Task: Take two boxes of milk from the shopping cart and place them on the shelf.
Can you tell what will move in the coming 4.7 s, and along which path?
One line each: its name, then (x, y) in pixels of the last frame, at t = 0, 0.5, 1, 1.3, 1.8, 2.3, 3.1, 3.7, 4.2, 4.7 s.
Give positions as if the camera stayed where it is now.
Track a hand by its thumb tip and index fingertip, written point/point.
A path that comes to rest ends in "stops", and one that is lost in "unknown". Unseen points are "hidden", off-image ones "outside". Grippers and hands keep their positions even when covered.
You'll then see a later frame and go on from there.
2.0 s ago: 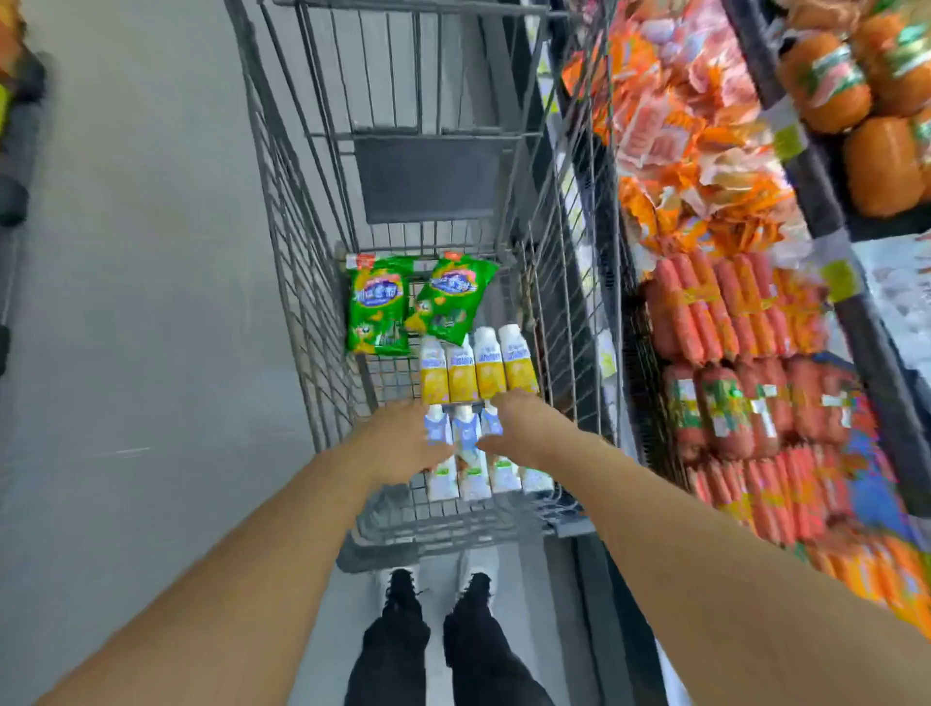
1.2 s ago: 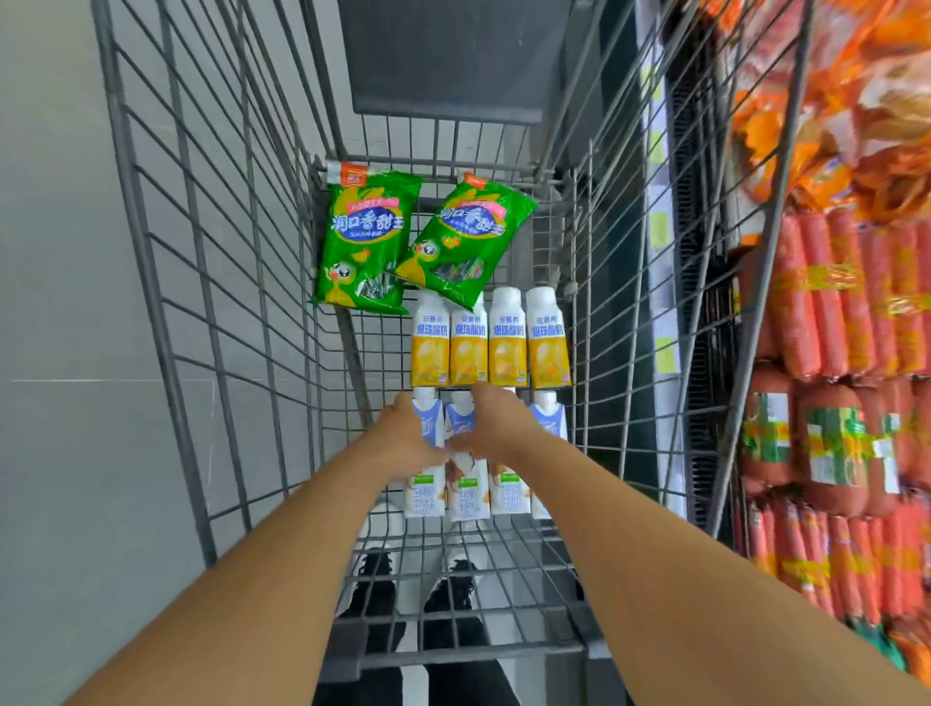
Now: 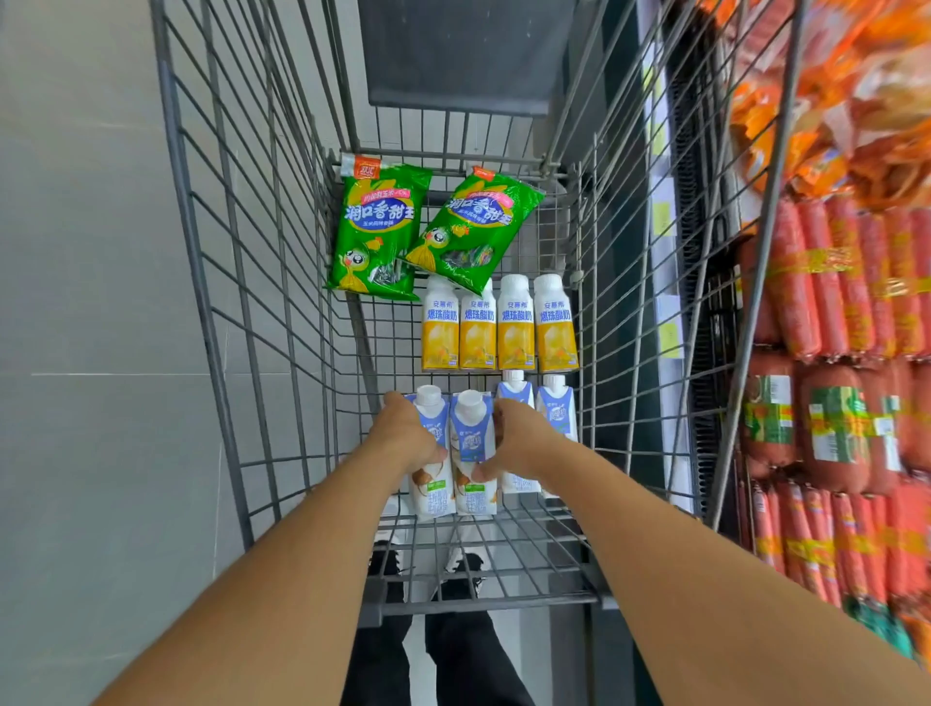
blue and white milk carton: (431, 454) (421, 383) outside hidden hidden hidden hidden hidden hidden hidden
blue and white milk carton: (474, 454) (506, 369) hidden hidden hidden hidden hidden hidden hidden hidden
left hand: (447, 458)/(408, 413) (431, 375)/(417, 356) (722, 34)/outside unknown
right hand: (468, 478)/(481, 425) (496, 367)/(505, 342) outside unknown

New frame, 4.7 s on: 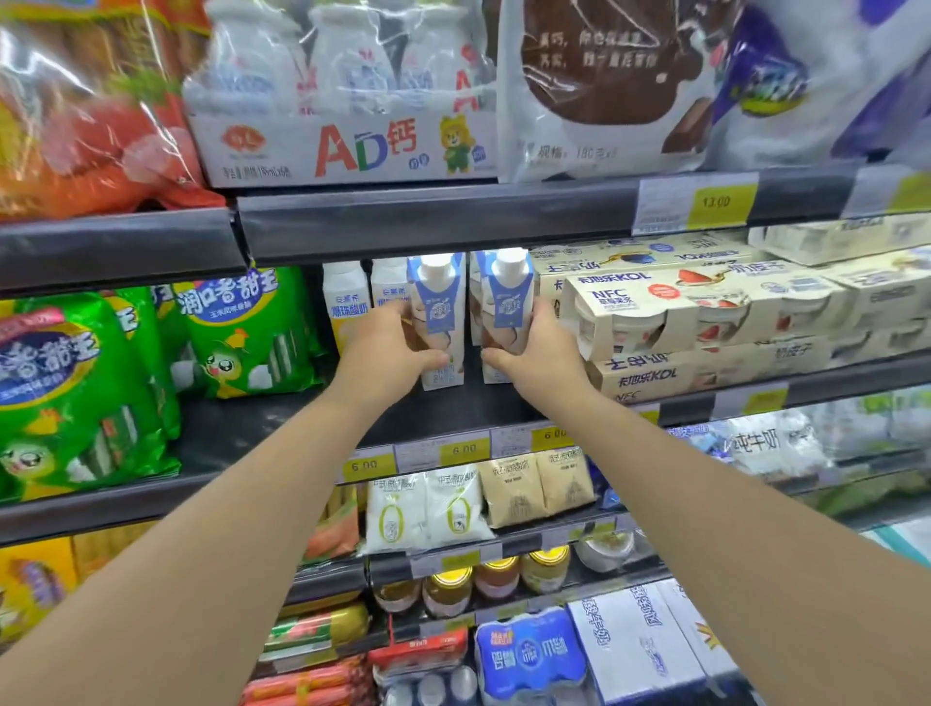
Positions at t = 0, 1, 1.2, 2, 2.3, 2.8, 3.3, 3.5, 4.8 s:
left hand: (452, 359)/(433, 323) (455, 341)/(433, 317) (456, 340)/(432, 316) (419, 372)/(398, 351) (386, 407)/(366, 371) (50, 671)/(19, 596) unknown
right hand: (481, 351)/(510, 306) (487, 353)/(504, 317) (486, 355)/(503, 317) (497, 361)/(521, 338) (483, 407)/(505, 377) (228, 603)/(249, 533) outside unknown

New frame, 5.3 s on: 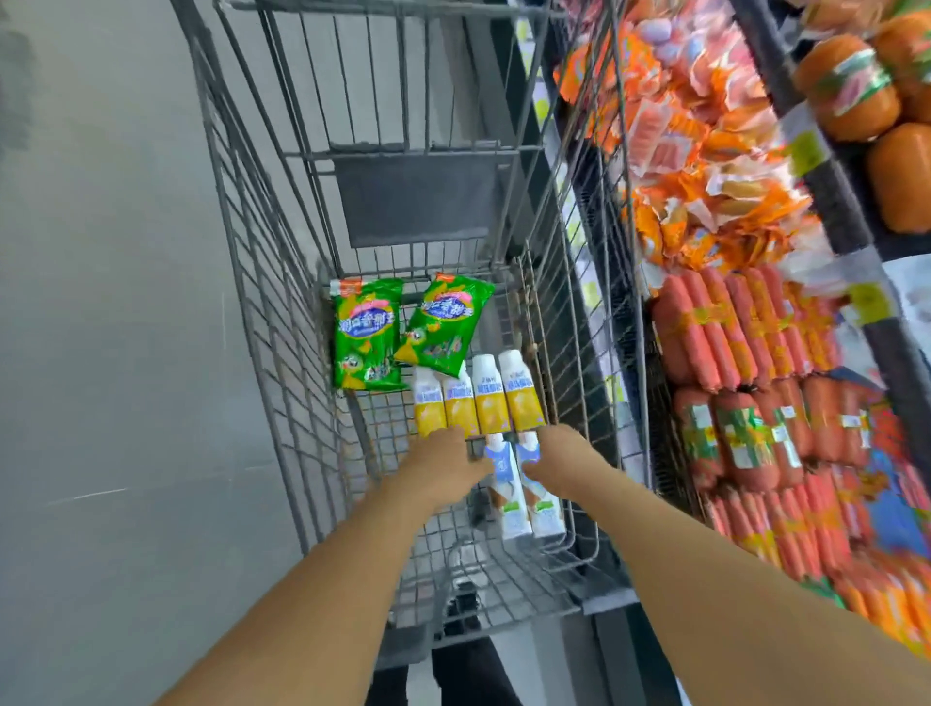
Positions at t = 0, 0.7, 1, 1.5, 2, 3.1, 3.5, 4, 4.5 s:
blue and white milk carton: (505, 489) (505, 488) (496, 498) (487, 502) (456, 439) hidden hidden hidden hidden
blue and white milk carton: (540, 488) (537, 488) (531, 497) (525, 499) (542, 433) hidden hidden hidden hidden
left hand: (493, 460)/(466, 445) (511, 491)/(490, 463) (514, 491)/(480, 467) (507, 498)/(467, 466) (486, 444)/(451, 393) unknown
right hand: (526, 463)/(540, 453) (516, 478)/(531, 447) (515, 476)/(528, 441) (504, 490)/(524, 456) (525, 430)/(554, 393) unknown

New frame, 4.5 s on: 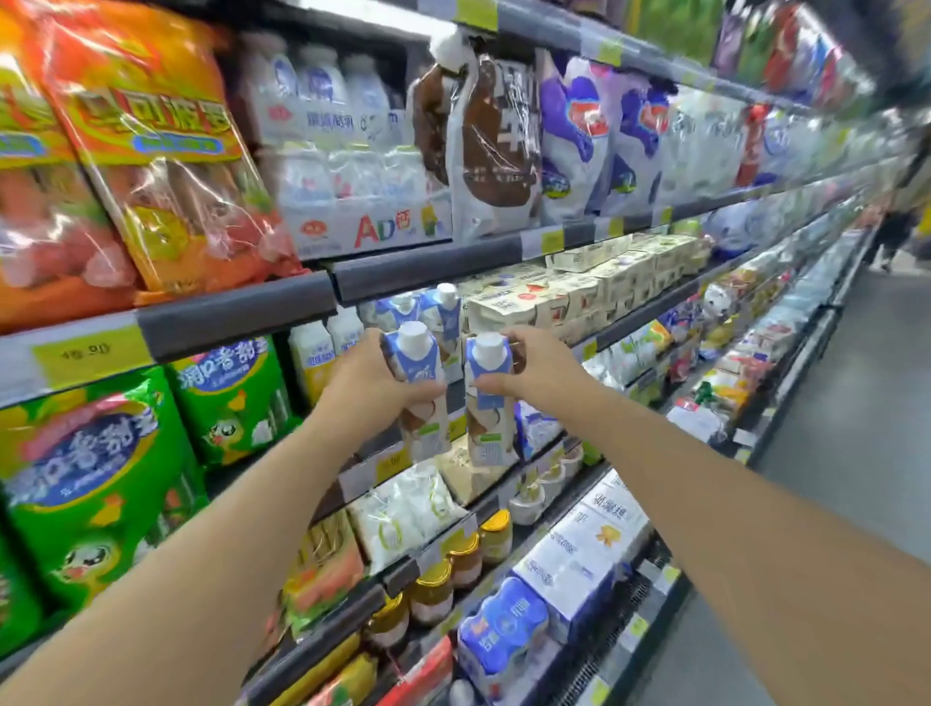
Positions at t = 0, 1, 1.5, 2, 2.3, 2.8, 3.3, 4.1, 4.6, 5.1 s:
blue and white milk carton: (419, 392) (431, 347) (429, 349) (421, 352) (421, 351) (421, 351) (424, 351) (424, 354) (424, 354) hidden
blue and white milk carton: (490, 399) (466, 341) (457, 346) (453, 338) (459, 342) (462, 343) (462, 342) (467, 342) (467, 342) hidden
left hand: (449, 388)/(403, 359) (446, 349)/(406, 325) (443, 349)/(406, 335) (441, 379)/(413, 355) (439, 384)/(410, 364) (439, 383)/(411, 366) (438, 382)/(413, 365) (424, 404)/(379, 402) outside unknown
right hand: (469, 382)/(481, 353) (457, 331)/(451, 299) (453, 384)/(457, 361) (446, 378)/(448, 359) (455, 377)/(456, 355) (456, 377)/(460, 356) (456, 377)/(461, 355) (474, 377)/(482, 361) (341, 661)/(363, 600) unknown

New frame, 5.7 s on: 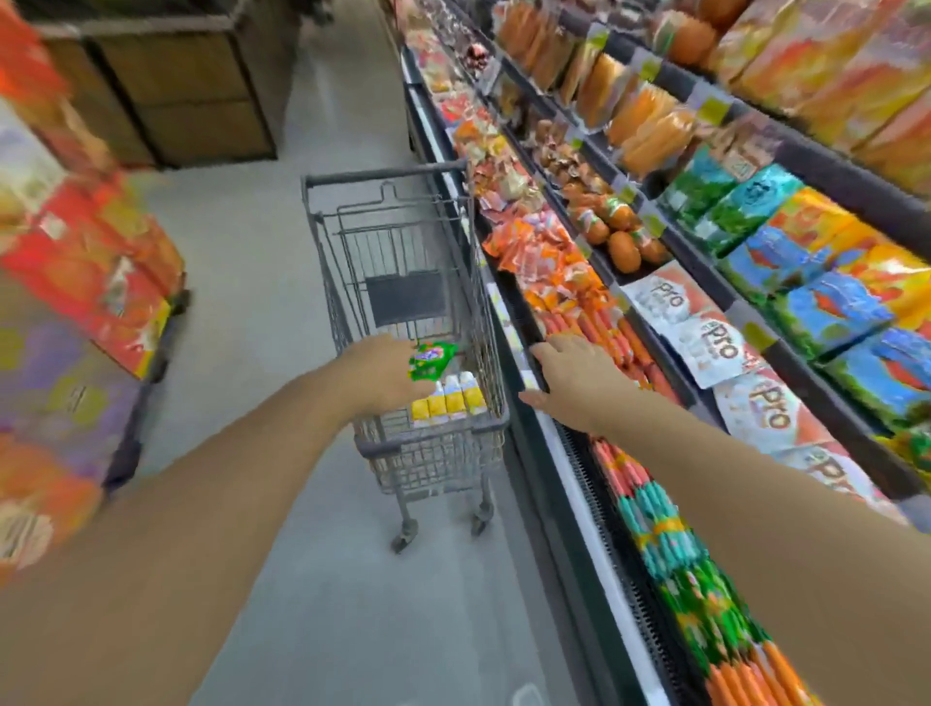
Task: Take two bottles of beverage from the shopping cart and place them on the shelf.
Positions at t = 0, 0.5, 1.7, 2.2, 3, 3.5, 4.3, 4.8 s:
yellow and white drink bottle: (420, 406) (420, 406) (420, 406) (421, 412) (408, 396) (397, 329) (791, 394) outside
yellow and white drink bottle: (436, 402) (436, 402) (436, 402) (437, 405) (431, 384) (438, 341) (871, 495) hidden
left hand: (439, 386)/(401, 376) (393, 368)/(377, 361) (430, 399)/(412, 405) (431, 408)/(411, 413) (420, 398)/(400, 393) (405, 340)/(399, 327) (797, 425)/(818, 383) outside
right hand: (520, 391)/(539, 352) (443, 369)/(455, 356) (435, 404)/(444, 381) (433, 410)/(437, 384) (426, 387)/(435, 371) (430, 344)/(441, 331) (848, 482)/(893, 484) unknown

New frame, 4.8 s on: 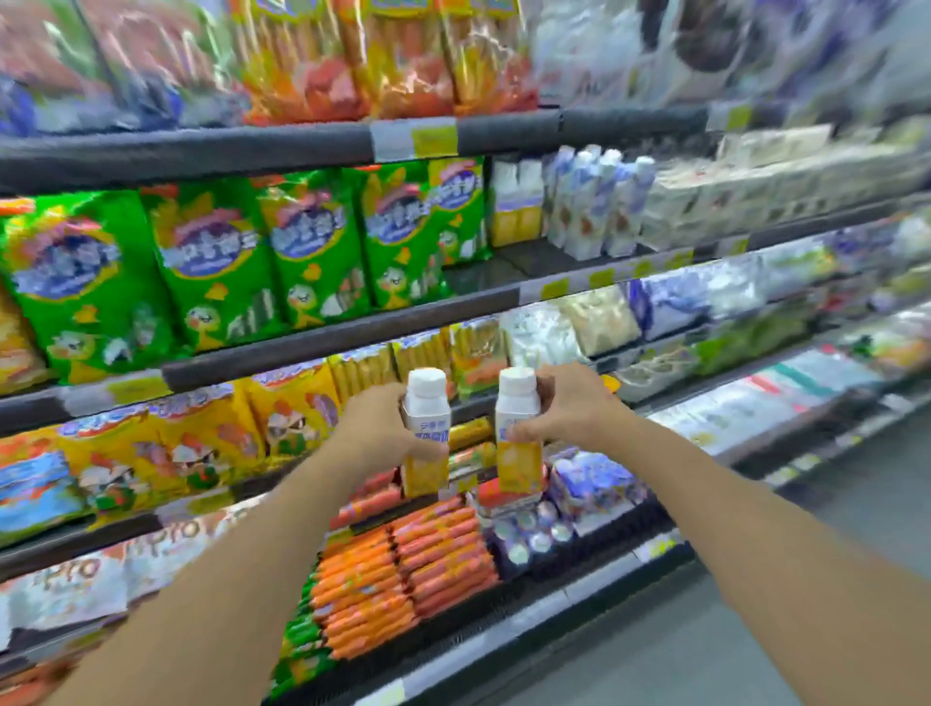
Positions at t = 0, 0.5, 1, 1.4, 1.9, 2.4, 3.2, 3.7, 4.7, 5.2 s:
yellow and white drink bottle: (425, 432) (546, 303) (519, 221) (521, 219) (523, 218) (523, 213) (518, 210) (521, 209) (532, 204) (536, 207)
yellow and white drink bottle: (518, 431) (609, 321) (555, 218) (539, 222) (537, 221) (545, 212) stops
left hand: (451, 455)/(426, 420) (563, 323)/(543, 296) (536, 238)/(511, 217) (534, 234)/(505, 213) (533, 238)/(506, 231) (531, 230)/(505, 226) (524, 228)/(501, 222) (528, 228)/(502, 221) (535, 236)/(503, 227) (526, 290)/(491, 274)
right hand: (509, 435)/(528, 417) (600, 324)/(609, 303) (548, 218)/(558, 191) (540, 220)/(540, 195) (554, 249)/(547, 231) (524, 258)/(538, 229) (517, 266)/(526, 223) (523, 262)/(536, 220) (544, 259)/(541, 240) (556, 274)/(542, 265)

